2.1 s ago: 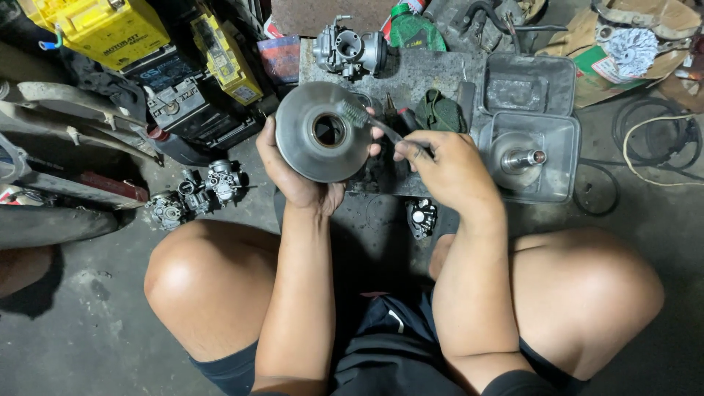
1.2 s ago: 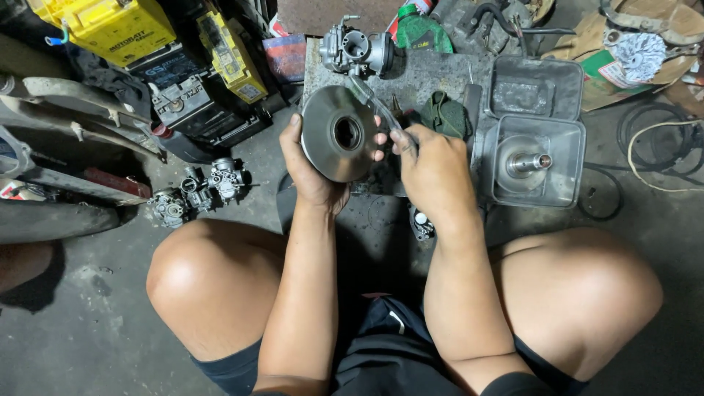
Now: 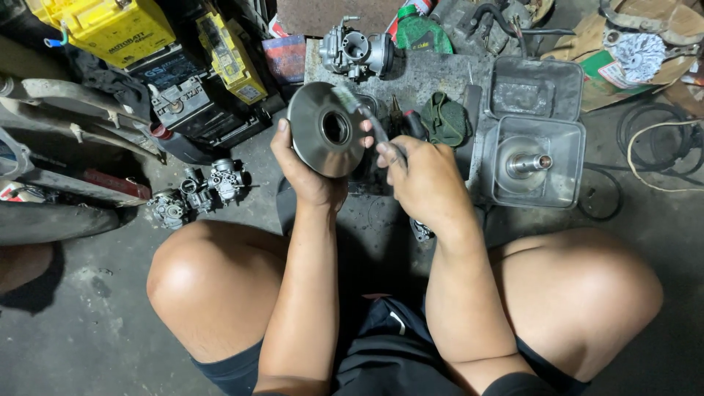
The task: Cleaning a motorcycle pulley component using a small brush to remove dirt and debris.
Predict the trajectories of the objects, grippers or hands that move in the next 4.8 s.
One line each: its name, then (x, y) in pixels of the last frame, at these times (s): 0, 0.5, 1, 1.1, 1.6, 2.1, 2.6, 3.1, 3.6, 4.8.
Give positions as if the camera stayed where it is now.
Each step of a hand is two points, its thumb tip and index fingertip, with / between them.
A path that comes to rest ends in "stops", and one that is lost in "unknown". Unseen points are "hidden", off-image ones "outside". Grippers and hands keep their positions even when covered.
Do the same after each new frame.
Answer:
round metal pulley half: (327, 129) (326, 129) (322, 130) (321, 131) (311, 130) (310, 131) (320, 133) (313, 131) (309, 131) (317, 131)
gray toothbrush: (375, 125) (358, 130) (356, 133) (351, 139) (365, 156) (374, 150) (380, 133) (380, 133) (364, 139) (386, 128)
left hand: (278, 113)/(318, 103) (275, 109)/(320, 98) (267, 116)/(317, 100) (269, 118)/(319, 102) (258, 121)/(308, 95) (256, 126)/(303, 103) (269, 130)/(316, 89) (262, 127)/(296, 103) (252, 131)/(300, 101) (260, 132)/(292, 105)
right hand: (390, 147)/(383, 164) (379, 158)/(374, 168) (376, 160)/(371, 170) (374, 162)/(368, 173) (391, 169)/(384, 177) (403, 161)/(393, 165) (401, 150)/(395, 167) (399, 155)/(394, 174) (381, 164)/(375, 180) (404, 148)/(400, 161)

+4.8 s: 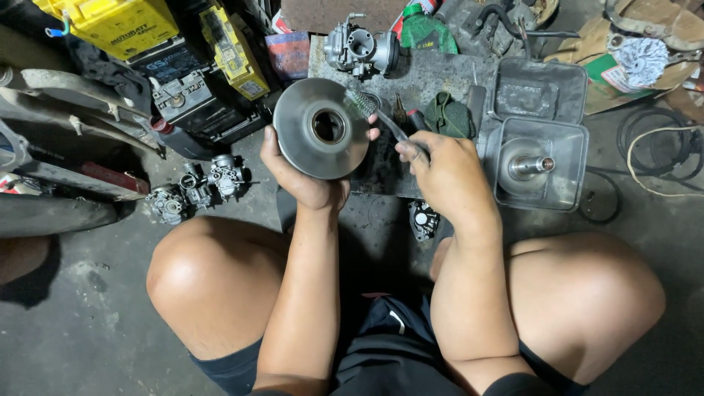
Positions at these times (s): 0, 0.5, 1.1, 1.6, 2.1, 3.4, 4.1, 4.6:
round metal pulley half: (321, 128) (313, 128) (303, 127) (322, 131) (338, 134) (343, 133) (331, 121) (346, 118)
gray toothbrush: (391, 125) (386, 129) (383, 145) (403, 118) (403, 115) (402, 119) (414, 116) (418, 105)
left hand: (265, 128)/(296, 102) (253, 134)/(285, 112) (244, 134)/(280, 113) (263, 108)/(315, 97) (278, 109)/(339, 99) (301, 109)/(343, 104) (284, 104)/(325, 88) (312, 110)/(307, 102)
right hand: (409, 146)/(404, 159) (402, 150)/(398, 170) (407, 152)/(398, 161) (415, 134)/(418, 139) (416, 133)/(411, 148) (414, 137)/(411, 160) (414, 144)/(430, 146) (406, 128)/(401, 157)

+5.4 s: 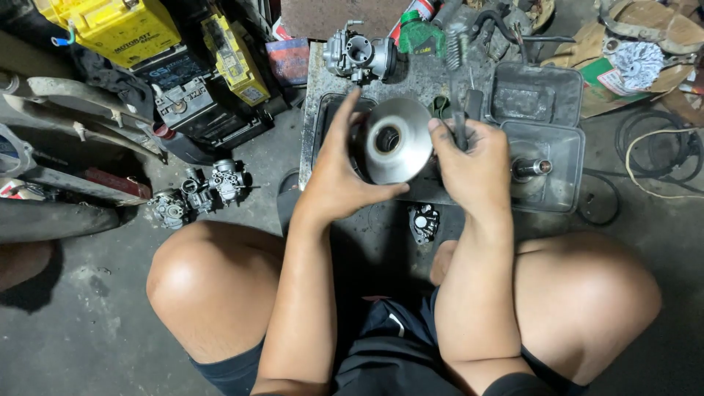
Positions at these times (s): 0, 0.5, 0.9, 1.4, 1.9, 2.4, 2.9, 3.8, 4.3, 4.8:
round metal pulley half: (395, 141) (391, 156) (363, 144) (318, 133) (284, 130) (288, 132) (292, 131) (319, 132) stops
gray toothbrush: (456, 90) (407, 125) (457, 85) (390, 140) (365, 136) (368, 134) (347, 167) (375, 123) (378, 138) (380, 134)
left hand: (407, 191)/(356, 90) (409, 198)/(380, 109) (333, 147)/(371, 111) (252, 139)/(321, 75) (225, 151)/(266, 81) (224, 154)/(273, 77) (231, 150)/(275, 80) (265, 125)/(325, 80) (255, 125)/(304, 87) (253, 125)/(306, 85)
right hand: (436, 125)/(437, 150) (398, 136)/(405, 145) (444, 110)/(450, 109) (407, 148)/(403, 134) (386, 144)/(384, 143) (387, 136)/(390, 141) (368, 170)/(371, 176) (391, 125)/(389, 138) (403, 139)/(398, 152) (399, 138)/(398, 148)

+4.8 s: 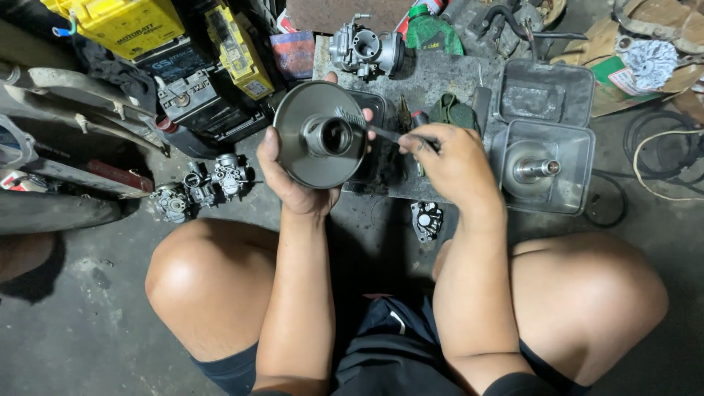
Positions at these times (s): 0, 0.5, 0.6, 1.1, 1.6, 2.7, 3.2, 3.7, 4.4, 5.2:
round metal pulley half: (321, 134) (307, 131) (309, 132) (306, 131) (305, 129) (314, 129) (329, 132) (324, 132) (348, 141) (338, 136)
gray toothbrush: (386, 133) (368, 165) (369, 162) (374, 153) (362, 165) (378, 136) (379, 140) (393, 147) (389, 123) (397, 138)
left hand: (258, 123)/(312, 83) (249, 135)/(295, 85) (252, 138)/(294, 85) (245, 133)/(291, 88) (252, 127)/(291, 89) (265, 111)/(306, 100) (286, 111)/(320, 97) (272, 115)/(317, 97) (299, 115)/(364, 108) (299, 107)/(342, 98)
right hand: (406, 137)/(404, 147) (386, 161)/(391, 179) (389, 161)/(391, 177) (394, 155)/(395, 167) (383, 167)/(388, 183) (407, 146)/(406, 150) (399, 150)/(407, 158) (420, 151)/(415, 163) (406, 126)/(406, 136) (419, 146)/(414, 159)

